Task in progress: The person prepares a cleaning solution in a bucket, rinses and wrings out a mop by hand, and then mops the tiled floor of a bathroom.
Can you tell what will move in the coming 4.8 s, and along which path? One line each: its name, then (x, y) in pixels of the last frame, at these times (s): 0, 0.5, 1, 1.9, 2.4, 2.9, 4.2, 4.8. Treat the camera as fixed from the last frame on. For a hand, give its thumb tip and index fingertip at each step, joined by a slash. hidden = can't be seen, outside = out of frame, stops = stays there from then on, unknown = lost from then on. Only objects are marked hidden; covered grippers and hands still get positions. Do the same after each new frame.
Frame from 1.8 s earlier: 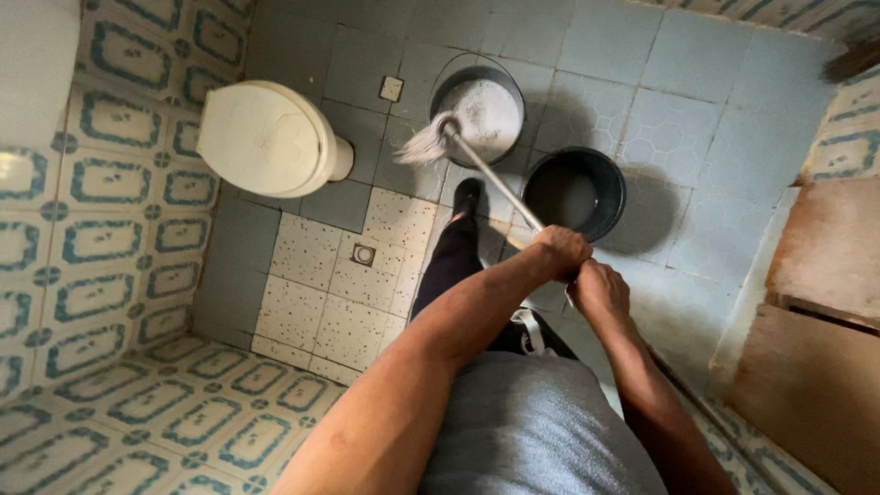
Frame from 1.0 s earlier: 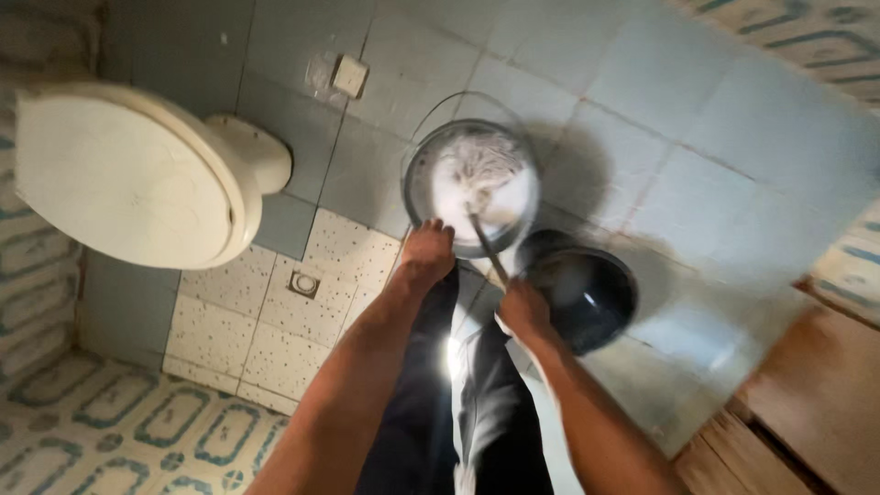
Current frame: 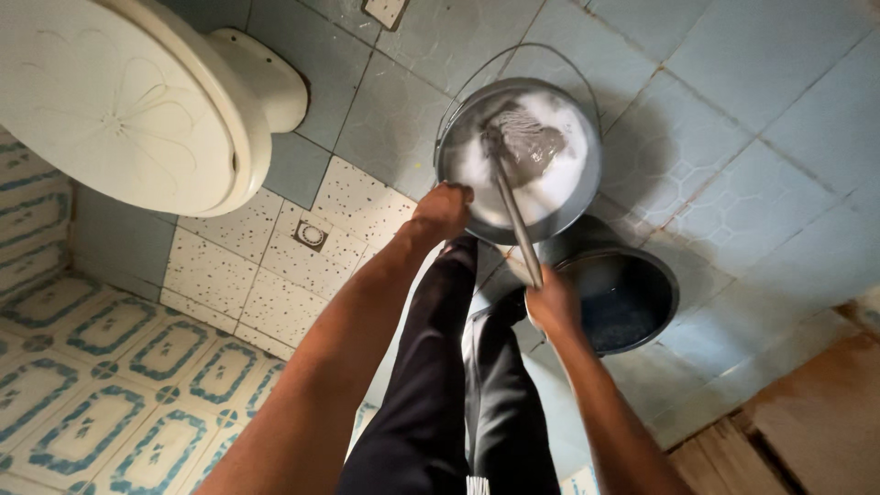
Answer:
string mop with metal handle: (514, 213) (487, 208) (494, 235) (480, 226) (475, 249) (487, 221) (483, 198) (487, 234)
left hand: (464, 206)/(468, 196) (449, 168)/(454, 172) (472, 159)/(487, 152) (436, 145)/(488, 162) (453, 167)/(481, 169) (496, 162)/(474, 140) (505, 137)/(496, 132) (504, 151)/(502, 148)
right hand: (528, 283)/(531, 267) (486, 256)/(506, 259) (544, 298)/(543, 311) (461, 242)/(454, 235) (468, 282)/(458, 274) (458, 239)/(485, 213) (461, 214)/(472, 200) (448, 187)/(444, 186)

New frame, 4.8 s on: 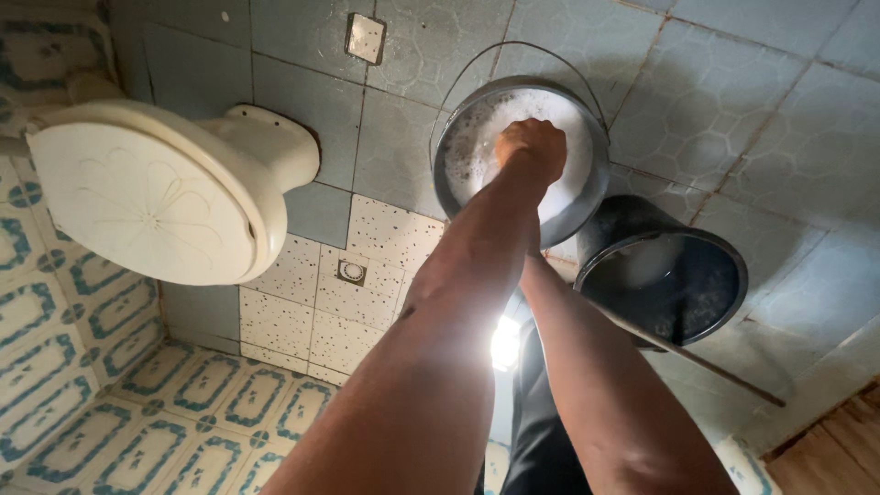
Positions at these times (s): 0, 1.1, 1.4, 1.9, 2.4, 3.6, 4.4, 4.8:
string mop with metal handle: (539, 247) (615, 291) (626, 269) (624, 268) (632, 317) (601, 269) (602, 327) (614, 320)
left hand: (547, 159)/(544, 156) (579, 254)/(582, 239) (582, 266)/(574, 237) (578, 284)/(577, 264) (556, 277)/(560, 258) (554, 282)/(559, 268) (614, 260)/(608, 272) (611, 267)/(572, 280)
right hand: (491, 203)/(488, 202) (625, 332)/(643, 335) (622, 296)/(637, 292) (623, 286)/(623, 284) (640, 387)/(651, 370) (596, 296)/(598, 292) (627, 342)/(615, 354) (654, 262)/(605, 263)

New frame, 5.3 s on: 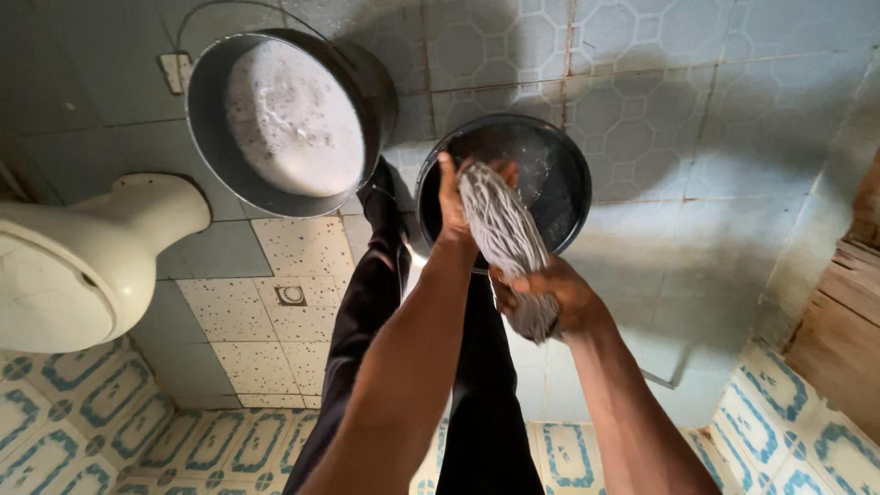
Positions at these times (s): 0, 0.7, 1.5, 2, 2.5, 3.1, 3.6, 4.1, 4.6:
string mop with metal handle: (516, 254) (513, 247) (538, 273) (540, 226) (550, 206) (522, 169) (512, 157) (558, 215) (576, 351)
left hand: (437, 155)/(488, 151) (514, 185)/(478, 164) (486, 194)/(508, 181) (548, 143)/(551, 149) (565, 163)/(545, 132) (577, 144)/(570, 146) (573, 128)/(560, 130) (453, 103)/(442, 105) (427, 363)/(411, 347)
right hand: (520, 285)/(496, 259) (480, 258)/(500, 238) (541, 298)/(514, 282) (515, 239)/(521, 230) (518, 205)/(525, 212) (493, 212)/(498, 214) (492, 196)/(501, 197) (570, 263)/(591, 263) (573, 381)/(598, 389)

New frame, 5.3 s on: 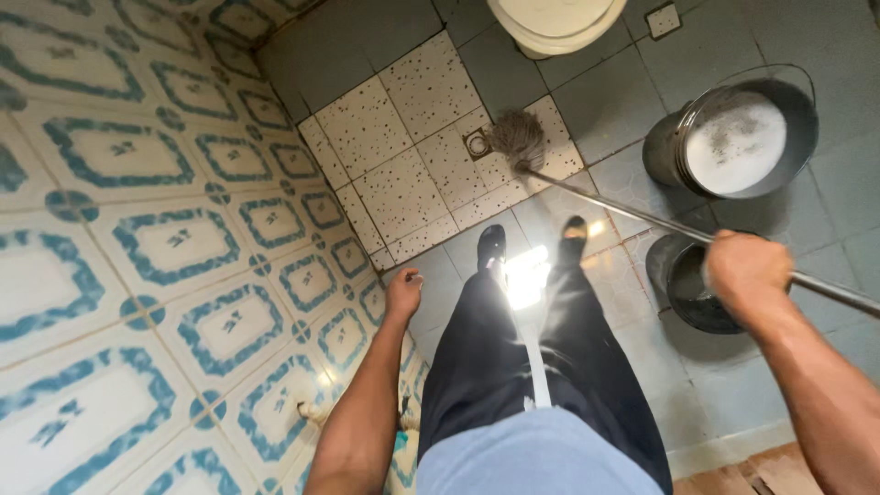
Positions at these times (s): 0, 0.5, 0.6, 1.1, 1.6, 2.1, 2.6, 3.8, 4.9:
string mop with metal handle: (633, 213) (479, 222) (505, 219) (696, 136) (661, 95) (455, 178) (567, 127) (469, 176) (480, 238)
left hand: (421, 275)/(416, 269) (410, 263)/(405, 258) (416, 250)/(410, 245) (432, 218)/(427, 214) (412, 221)/(408, 219) (388, 226)/(385, 225) (391, 201)/(389, 198) (367, 243)/(365, 240) (393, 241)/(391, 239)
right hand: (727, 248)/(731, 251) (535, 255)/(536, 251) (552, 242)/(552, 235) (779, 151)/(802, 170) (713, 112)/(715, 115) (496, 181)/(500, 179) (622, 138)/(645, 158) (511, 185)/(528, 191) (523, 248)/(520, 244)

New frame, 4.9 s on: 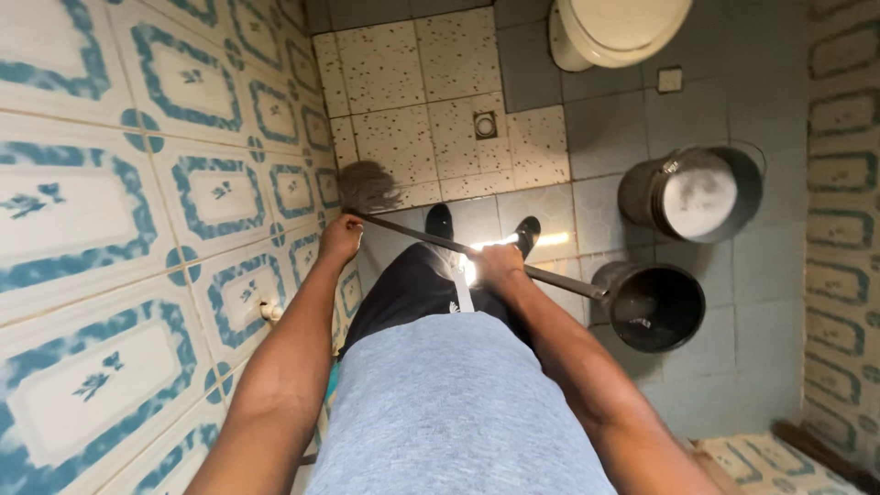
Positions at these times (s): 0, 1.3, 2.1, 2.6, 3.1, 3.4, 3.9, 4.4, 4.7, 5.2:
string mop with metal handle: (447, 243) (504, 243) (626, 225) (535, 226) (459, 226) (527, 201) (569, 183) (440, 194) (476, 205) (603, 198)
left hand: (362, 227)/(359, 224) (375, 221)/(375, 217) (374, 217)/(375, 213) (372, 218)/(371, 214) (355, 220)/(354, 218) (351, 211)/(351, 208) (357, 206)/(357, 201) (341, 231)/(340, 227) (344, 220)/(344, 217) (358, 202)/(359, 197)
right hand: (485, 262)/(482, 257) (538, 267)/(540, 265) (667, 267)/(676, 272) (564, 261)/(573, 266) (491, 234)/(510, 246) (571, 253)/(581, 255) (590, 223)/(592, 229) (482, 221)/(490, 217) (529, 232)/(538, 233) (646, 243)/(653, 248)

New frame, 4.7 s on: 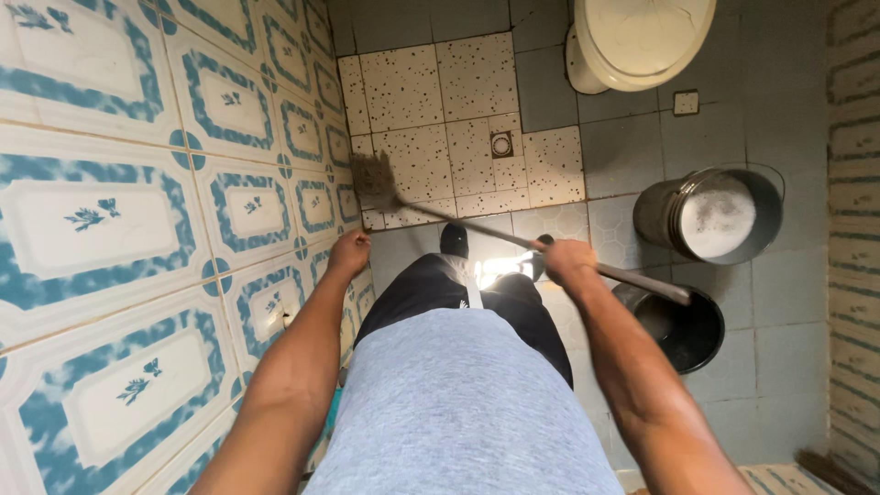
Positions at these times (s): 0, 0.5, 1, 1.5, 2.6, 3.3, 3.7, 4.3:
string mop with metal handle: (495, 234) (617, 231) (505, 228) (486, 212) (488, 246) (596, 257) (594, 281) (455, 269)
left hand: (368, 243)/(367, 239) (382, 226)/(382, 221) (379, 230)/(379, 226) (368, 237)/(367, 233) (378, 240)/(377, 236) (374, 239)/(375, 234) (375, 250)/(376, 246) (370, 261)/(370, 258)
right hand: (546, 261)/(553, 263) (659, 276)/(665, 282) (541, 252)/(548, 265) (516, 218)/(532, 233) (518, 259)/(522, 264) (637, 297)/(648, 316) (628, 326)/(624, 305) (491, 286)/(495, 284)

